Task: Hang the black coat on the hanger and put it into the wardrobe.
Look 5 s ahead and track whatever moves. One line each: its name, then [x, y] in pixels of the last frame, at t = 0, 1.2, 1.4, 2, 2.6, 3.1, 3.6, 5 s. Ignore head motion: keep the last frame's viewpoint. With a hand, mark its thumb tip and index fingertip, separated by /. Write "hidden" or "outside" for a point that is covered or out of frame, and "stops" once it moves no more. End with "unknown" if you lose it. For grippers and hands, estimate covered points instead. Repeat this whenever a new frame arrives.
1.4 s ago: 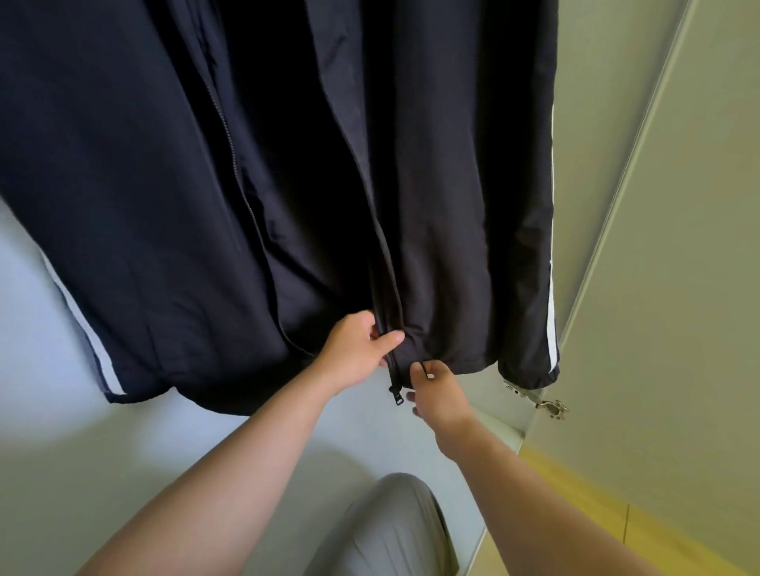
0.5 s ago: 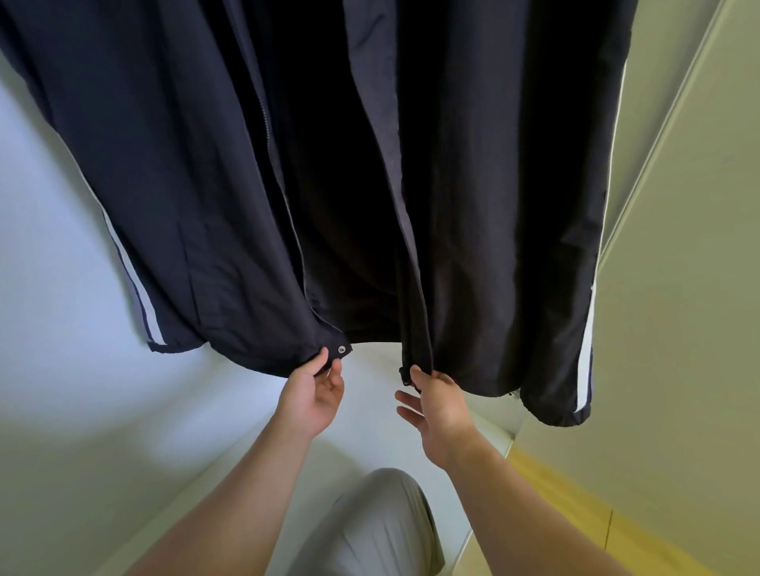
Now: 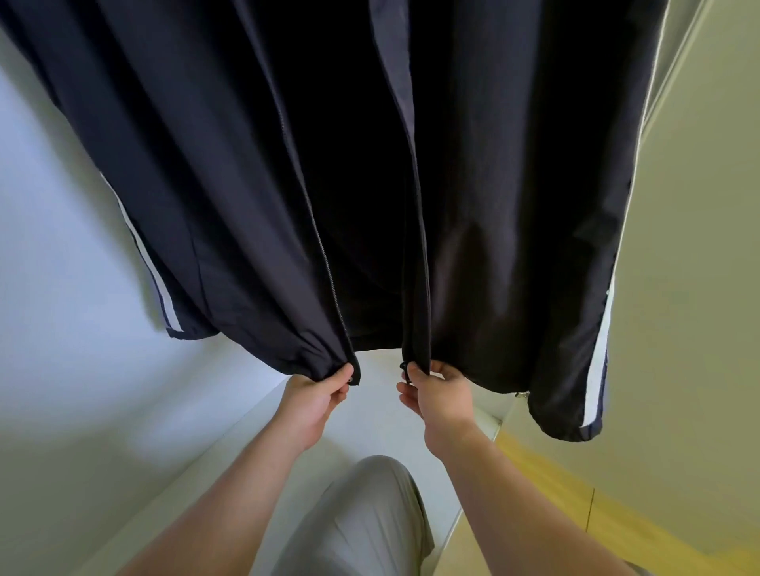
black jacket with striped sleeves: [362, 178] [339, 181] [336, 180] [333, 183] [338, 183] [328, 171] [321, 170] [343, 171]
left hand: [350, 371]/[348, 374] [364, 361]/[364, 364] [363, 362]/[363, 363] [368, 378]/[358, 377] [369, 377]/[363, 370] [362, 372]/[358, 370] [353, 365]/[354, 362] [363, 367]/[346, 345]
right hand: [410, 366]/[414, 365] [386, 380]/[388, 373] [384, 380]/[384, 373] [382, 379]/[384, 371] [379, 377]/[386, 373] [383, 350]/[379, 363] [355, 378]/[358, 355] [362, 329]/[362, 332]

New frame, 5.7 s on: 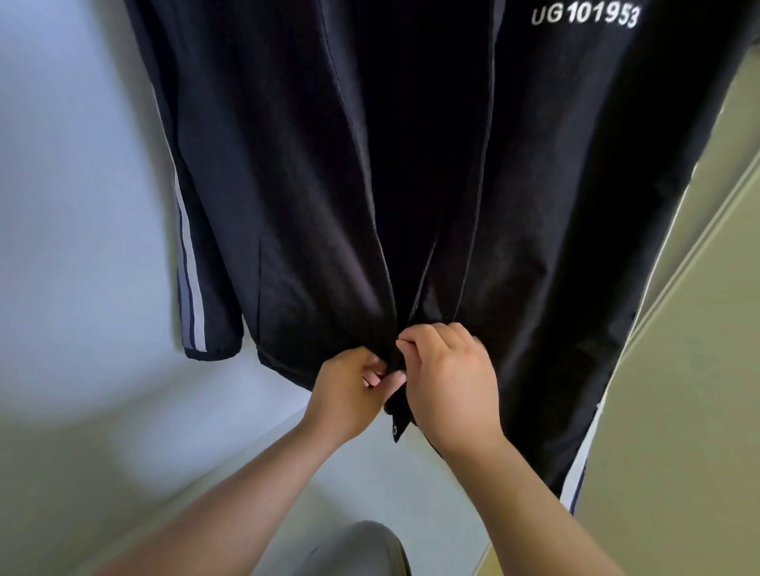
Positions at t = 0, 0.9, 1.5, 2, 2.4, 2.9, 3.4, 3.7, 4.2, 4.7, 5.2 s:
black jacket with striped sleeves: [410, 202] [422, 166] [436, 135] [450, 108] [451, 96] [420, 89] [415, 54] [411, 24] [415, 38] outside outside
left hand: [402, 374]/[380, 382] [427, 271]/[416, 276] [453, 178]/[434, 196] [485, 92]/[450, 127] [491, 73]/[458, 106] outside/[480, 25] outside outside outside outside outside
right hand: [413, 337]/[409, 344] [436, 252]/[430, 257] [470, 157]/[459, 162] [510, 41]/[499, 53] outside outside outside outside outside outside outside

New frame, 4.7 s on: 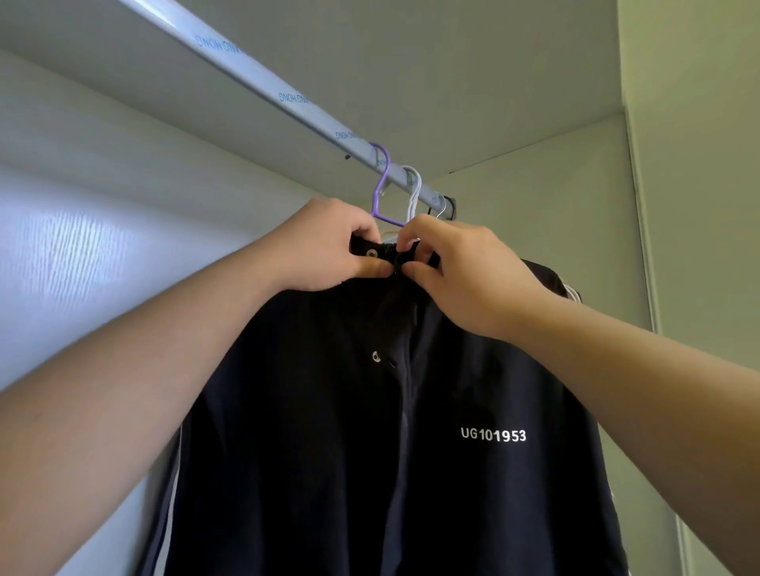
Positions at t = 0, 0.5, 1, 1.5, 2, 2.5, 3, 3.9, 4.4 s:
black jacket with striped sleeves: [392, 428] [397, 418] [391, 418] [371, 427] [375, 426] [383, 425] [382, 423] [374, 423] [366, 427]
left hand: [393, 271]/[373, 259] [369, 285]/[379, 266] [389, 253]/[382, 261] [390, 256]/[378, 262] [388, 260]/[378, 266] [381, 265]/[376, 268] [348, 276]/[373, 260] [384, 264]/[380, 262] [388, 251]/[383, 263]
right hand: [405, 263]/[401, 245] [393, 250]/[405, 242] [399, 265]/[437, 294] [380, 319]/[422, 357] [362, 349]/[412, 372] [368, 331]/[413, 351] [379, 254]/[380, 244] [386, 255]/[386, 237] [390, 257]/[392, 263]

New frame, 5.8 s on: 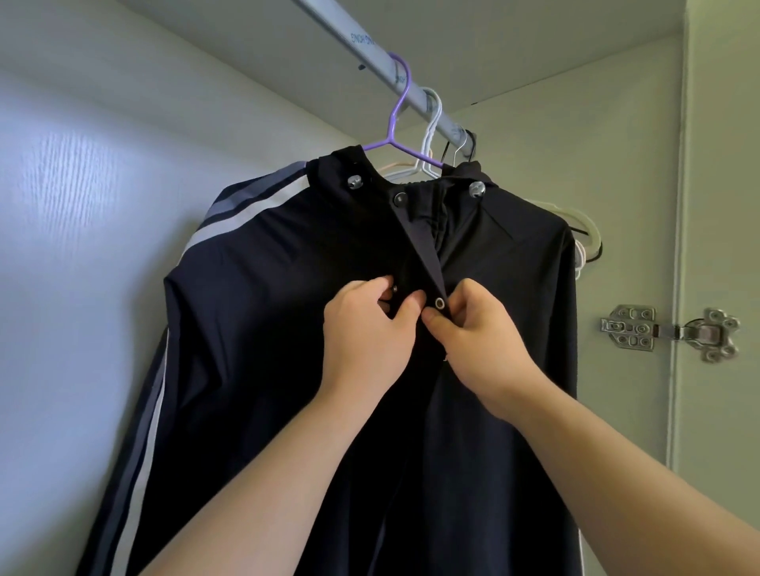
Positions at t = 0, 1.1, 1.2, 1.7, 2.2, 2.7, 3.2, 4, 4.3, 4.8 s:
black jacket with striped sleeves: [374, 392] [380, 377] [377, 376] [357, 376] [359, 383] [369, 389] [378, 416] [396, 462] [393, 477] [397, 482]
left hand: [418, 288]/[408, 290] [401, 302]/[393, 288] [404, 303]/[397, 292] [379, 302]/[389, 291] [391, 277]/[382, 296] [377, 282]/[377, 305] [344, 564]/outside outside outside outside
right hand: [427, 307]/[451, 321] [414, 291]/[400, 290] [411, 291]/[402, 287] [415, 319]/[390, 290] [419, 326]/[392, 290] [405, 331]/[394, 301] outside outside outside outside

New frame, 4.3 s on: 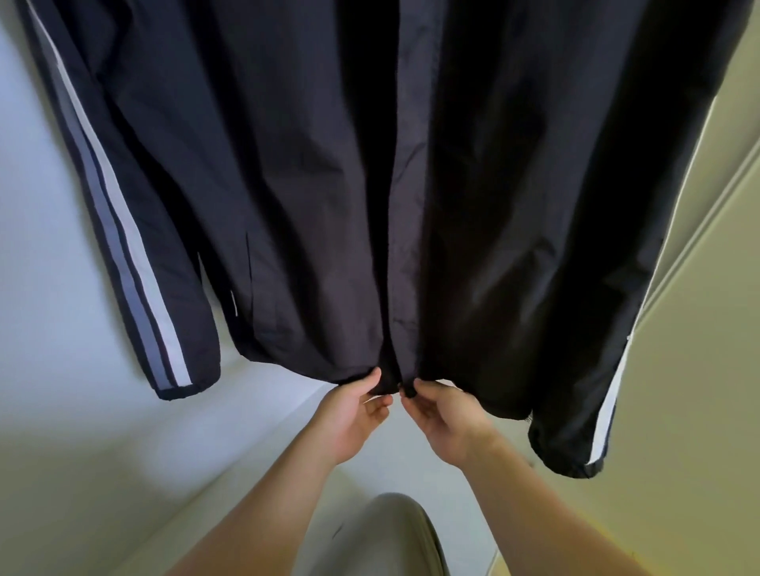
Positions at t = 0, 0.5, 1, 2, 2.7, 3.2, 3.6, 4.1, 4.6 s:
black jacket with striped sleeves: [398, 190] [402, 194] [407, 194] [408, 131] [390, 33] [419, 12] outside outside outside
left hand: [385, 372]/[393, 373] [390, 390]/[390, 389] [395, 391]/[383, 401] [375, 380]/[353, 401] outside outside outside unknown
right hand: [412, 386]/[407, 383] [397, 396]/[399, 402] [397, 395]/[398, 398] [384, 384]/[385, 407] outside unknown

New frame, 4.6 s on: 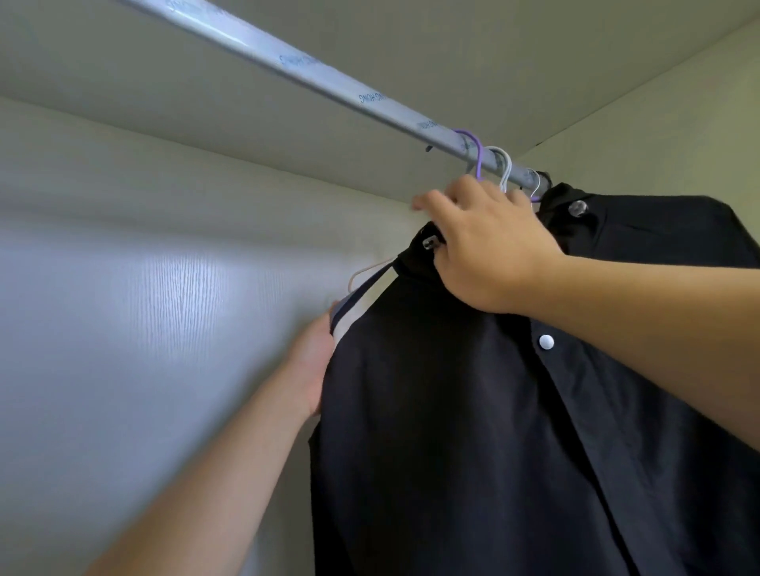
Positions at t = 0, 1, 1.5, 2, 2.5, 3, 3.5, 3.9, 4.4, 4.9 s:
black jacket with striped sleeves: [534, 410] [512, 411] [526, 411] [533, 420] [505, 418] [535, 424] [554, 412] [571, 410] [583, 415] [593, 419]
left hand: [351, 293]/[376, 314] [332, 277]/[342, 295] [365, 264]/[348, 307] [365, 285]/[363, 274] [375, 233]/[376, 258] [599, 192]/[544, 189] [541, 201]/[530, 198] [495, 158]/[513, 152] [510, 177]/[504, 183] [602, 207]/[615, 198]
right hand: [444, 241]/[420, 200] [384, 241]/[384, 257] [385, 254]/[383, 264] [475, 211]/[476, 186] [629, 218]/[642, 244] [666, 190]/[629, 279] [675, 238]/[656, 261] [631, 192]/[652, 240] [634, 236]/[667, 235] [706, 189]/[724, 183]

